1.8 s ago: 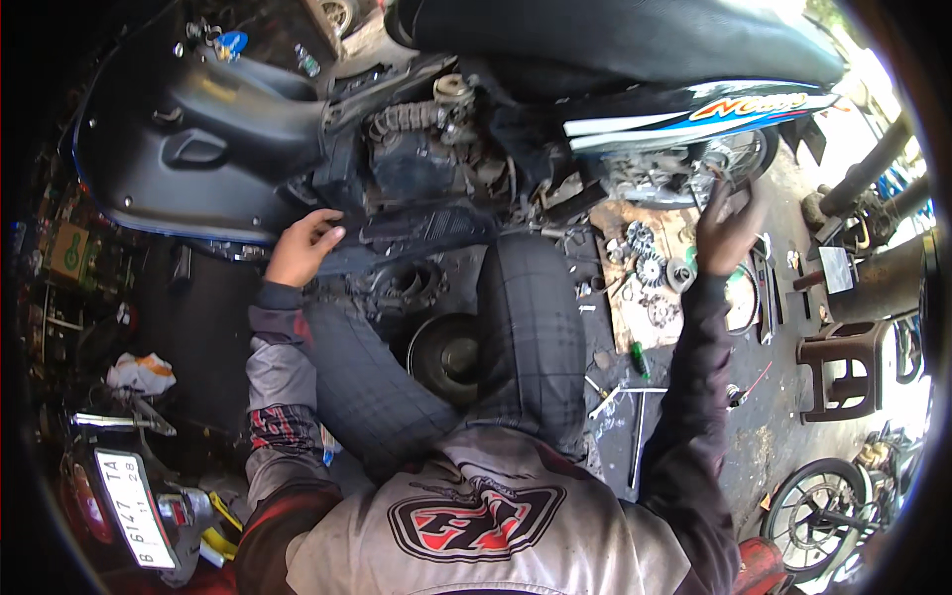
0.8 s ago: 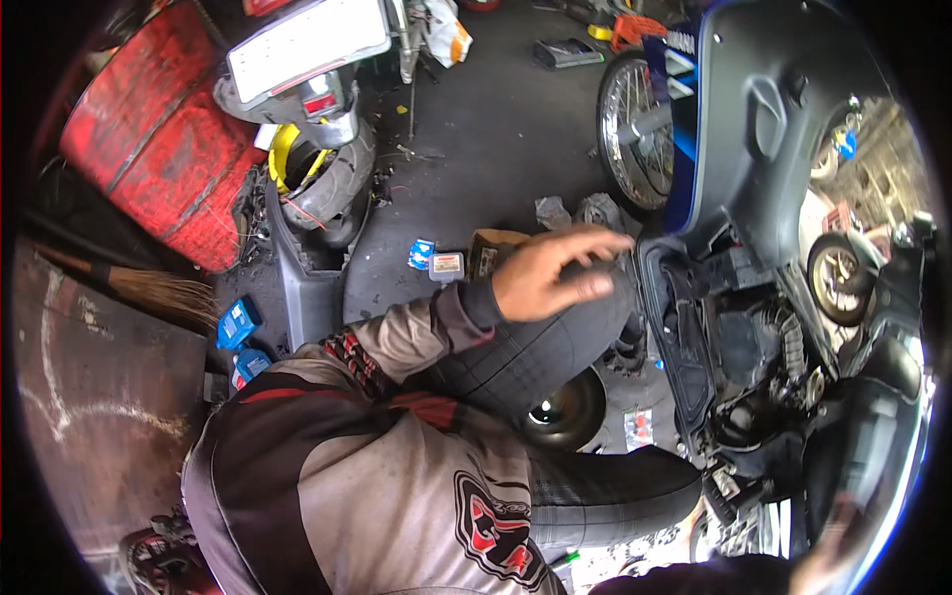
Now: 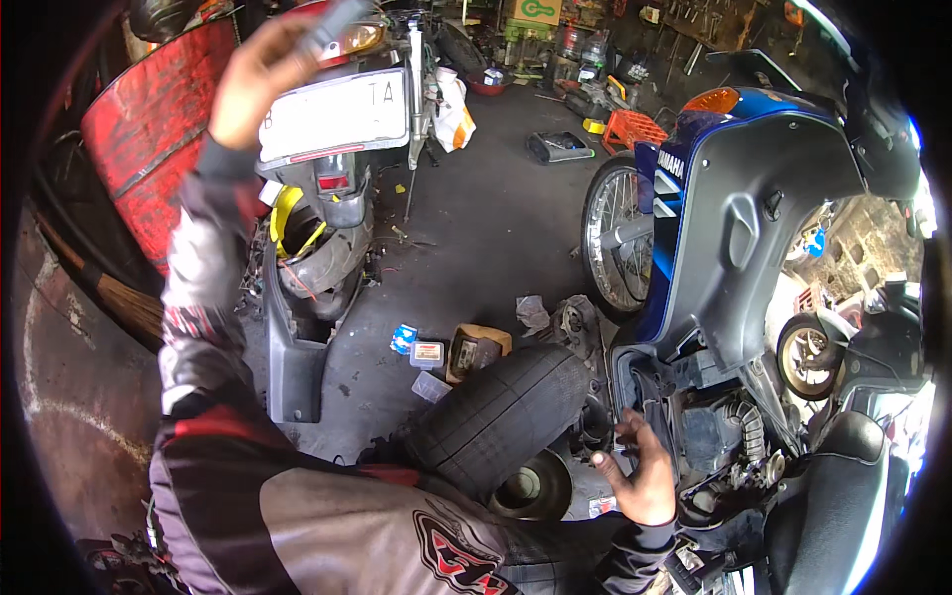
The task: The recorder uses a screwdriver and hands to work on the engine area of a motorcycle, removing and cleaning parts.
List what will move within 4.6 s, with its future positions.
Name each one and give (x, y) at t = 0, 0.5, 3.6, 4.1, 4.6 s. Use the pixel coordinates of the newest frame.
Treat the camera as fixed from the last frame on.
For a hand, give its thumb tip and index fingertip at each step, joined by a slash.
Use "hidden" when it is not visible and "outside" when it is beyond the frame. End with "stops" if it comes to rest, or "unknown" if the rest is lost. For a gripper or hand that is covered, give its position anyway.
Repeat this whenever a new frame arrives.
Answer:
round metal bowl: (528, 485) (528, 485) (528, 485) (514, 491) (570, 506)
left hand: (314, 61)/(322, 38) outside unknown
right hand: (594, 460)/(628, 411) (584, 466)/(613, 437) (613, 502)/(625, 498) (555, 513)/(562, 515) (625, 537)/(631, 539)

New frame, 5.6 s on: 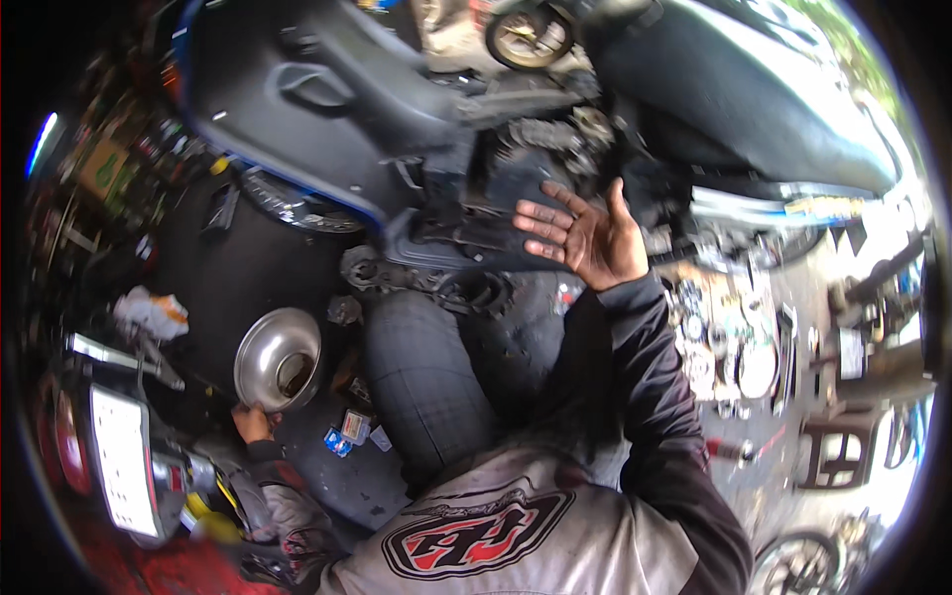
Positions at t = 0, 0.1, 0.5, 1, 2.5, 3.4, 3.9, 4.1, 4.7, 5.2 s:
dark grey rag: (458, 226) (458, 226) (458, 226) (458, 226) (615, 419) (494, 335) (463, 330) (498, 307) (510, 292) (508, 298)
left hand: (259, 400)/(253, 393) (267, 400)/(261, 399) (290, 378)/(276, 388) (309, 290)/(303, 272) (547, 366)/(571, 360) (524, 337)/(544, 338) (449, 321)/(485, 265) (481, 350)/(504, 269) (520, 258)/(538, 225) (504, 318)/(525, 271)
right hand: (626, 177)/(542, 188) (654, 203)/(577, 203) (699, 306)/(667, 294) (538, 231)/(530, 208) (683, 375)/(673, 334) (462, 395)/(447, 363) (458, 449)/(528, 283) (461, 456)/(502, 310) (584, 362)/(565, 275) (542, 362)/(563, 267)

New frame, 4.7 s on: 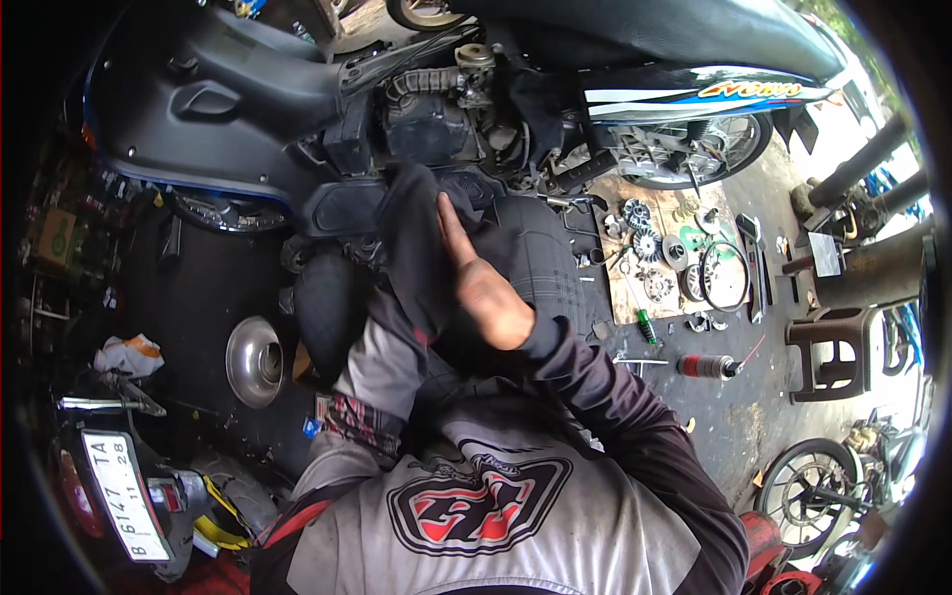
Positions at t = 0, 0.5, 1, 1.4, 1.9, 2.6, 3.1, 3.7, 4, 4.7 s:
dark grey rag: (424, 238) (426, 244) (447, 305) (456, 282) (391, 255) (399, 271) (422, 266) (348, 199) hidden hidden
left hand: (419, 200)/(439, 167) (420, 263)/(429, 212) (426, 274)/(425, 209) (429, 245)/(441, 247) (390, 253)/(417, 245) (383, 249)/(431, 243) (412, 219)/(437, 228) (420, 198)/(399, 194) (406, 208)/(390, 203) (411, 208)/(396, 204)
right hand: (473, 280)/(455, 203) (433, 290)/(451, 195) (466, 268)/(464, 236) (419, 304)/(411, 285) (393, 338)/(397, 297) (431, 289)/(438, 269) (464, 307)/(460, 269) outside outside unknown

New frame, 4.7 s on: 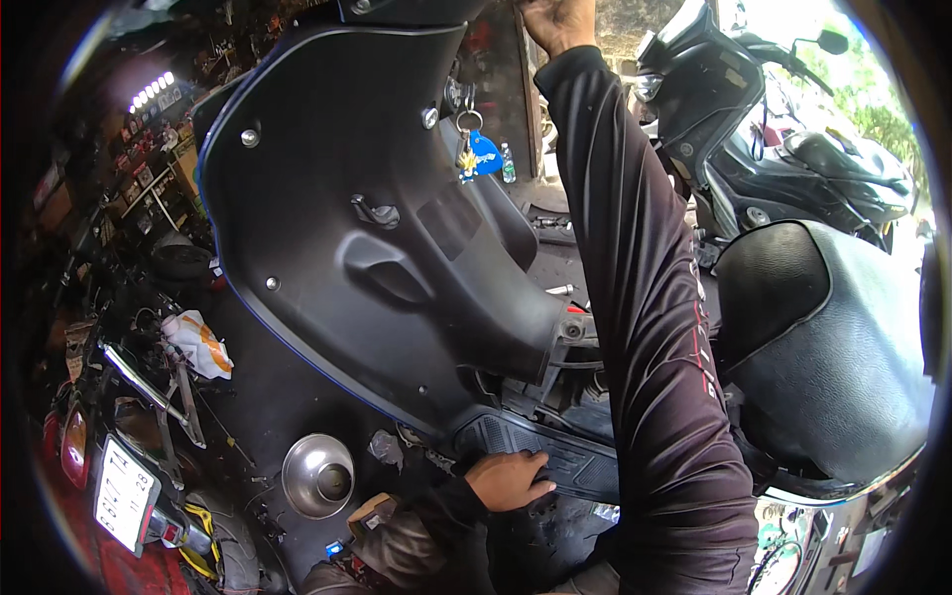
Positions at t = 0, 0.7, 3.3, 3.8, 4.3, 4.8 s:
dark grey rag: hidden hidden hidden hidden (483, 594) (432, 467)
right hand: outside outside outside outside (445, 96)/(457, 91) (458, 382)/(482, 319)

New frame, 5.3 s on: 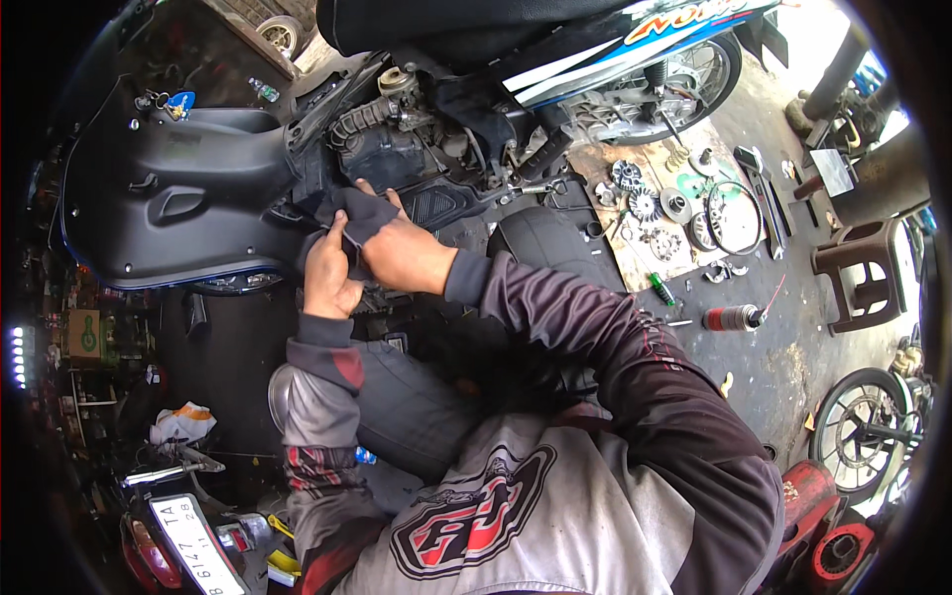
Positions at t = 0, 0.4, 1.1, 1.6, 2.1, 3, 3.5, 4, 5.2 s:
dark grey rag: (361, 213) (330, 231) (403, 234) (411, 264) (375, 355) (422, 322) (481, 343) (458, 313) (420, 242)
left hand: (337, 210)/(360, 206) (307, 223)/(335, 212) (299, 359)/(337, 258) (483, 365)/(425, 253) (394, 342)/(431, 279) (400, 350)/(421, 342) (481, 385)/(494, 323) (442, 328)/(450, 313) (338, 319)/(314, 289)
right hand: (370, 259)/(358, 235) (351, 272)/(352, 253) (420, 185)/(396, 193) (420, 221)/(393, 223) (374, 347)/(361, 320) (446, 392)/(434, 380) (453, 451)/(447, 433) (445, 310)/(448, 361) (415, 233)/(424, 199)

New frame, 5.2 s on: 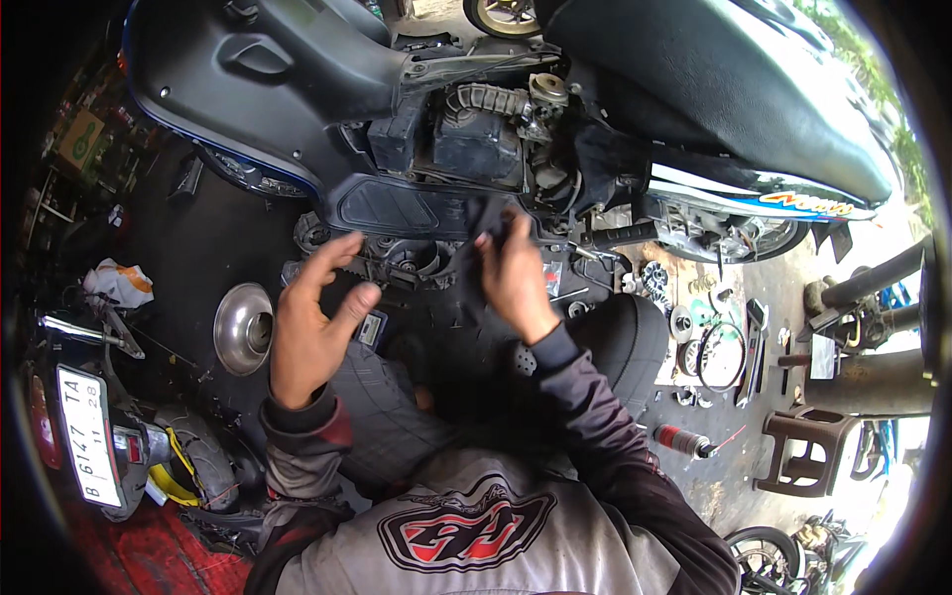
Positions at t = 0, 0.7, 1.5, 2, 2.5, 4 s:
dark grey rag: (485, 253) (505, 105) (519, 98) (524, 125) (398, 208) (414, 184)
left hand: (383, 294)/(363, 243) (367, 335)/(350, 284) (369, 344)/(352, 294) (371, 340)/(359, 288) (375, 331)/(363, 284) (379, 247)/(372, 252)
right hand: (482, 240)/(506, 213) (521, 131)/(517, 100) (530, 87)/(550, 77) (529, 151)/(533, 133) (434, 221)/(415, 202) (436, 216)/(439, 206)

